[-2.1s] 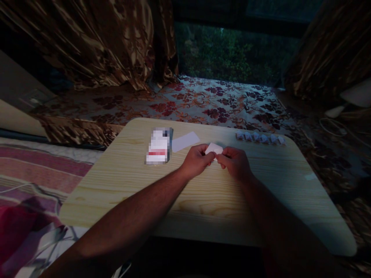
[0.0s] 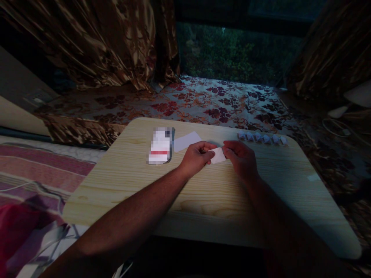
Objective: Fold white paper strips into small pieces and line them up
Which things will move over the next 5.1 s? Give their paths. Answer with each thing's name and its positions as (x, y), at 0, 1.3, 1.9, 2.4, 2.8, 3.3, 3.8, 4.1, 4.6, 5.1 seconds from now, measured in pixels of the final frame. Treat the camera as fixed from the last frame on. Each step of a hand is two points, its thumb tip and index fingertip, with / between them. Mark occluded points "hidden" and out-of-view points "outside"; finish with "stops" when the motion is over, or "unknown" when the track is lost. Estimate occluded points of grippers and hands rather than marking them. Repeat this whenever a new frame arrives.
small folded white paper: (218, 155) (216, 147) (215, 149) (214, 149) (213, 150) (212, 149) (214, 148) (212, 147) (213, 156) (215, 159)
left hand: (217, 153)/(216, 149) (219, 154)/(212, 154) (219, 155)/(217, 156) (217, 155)/(217, 155) (216, 155)/(217, 155) (216, 155)/(217, 156) (217, 151)/(215, 152) stops
right hand: (224, 150)/(224, 144) (221, 153)/(222, 151) (221, 154)/(221, 153) (222, 154)/(219, 155) (222, 155)/(217, 158) (221, 156)/(217, 160) (222, 151)/(223, 155) (217, 155)/(219, 158) stops

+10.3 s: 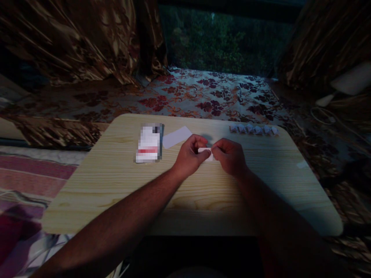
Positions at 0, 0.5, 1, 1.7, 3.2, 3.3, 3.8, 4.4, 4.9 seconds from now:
left hand: (211, 154)/(206, 143) (211, 153)/(205, 143) (208, 151)/(202, 143) (211, 153)/(206, 144) (211, 154)/(209, 149) (211, 154)/(208, 147) (208, 152)/(207, 145) (204, 146)/(203, 142) (206, 149)/(205, 144)
right hand: (214, 149)/(214, 153) (213, 149)/(214, 153) (212, 151)/(213, 155) (213, 150)/(214, 153) (214, 150)/(213, 153) (214, 150)/(214, 153) (212, 151)/(210, 152) (210, 154)/(209, 148) (212, 156)/(207, 151)

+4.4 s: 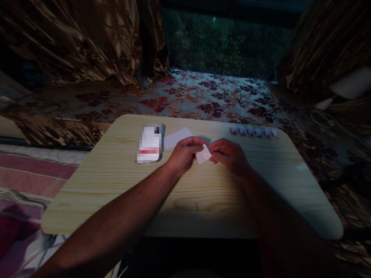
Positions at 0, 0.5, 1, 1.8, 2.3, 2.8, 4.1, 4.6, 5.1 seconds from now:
small folded white paper: (203, 154) (205, 156) (207, 158) (209, 157) (210, 158) (211, 159) (212, 156) stops
left hand: (205, 148)/(204, 143) (207, 150)/(206, 146) (209, 152)/(208, 147) (211, 154)/(209, 148) (211, 155)/(209, 148) (212, 152)/(209, 151) (211, 150)/(209, 151) (210, 149)/(208, 151) (208, 148)/(207, 150)

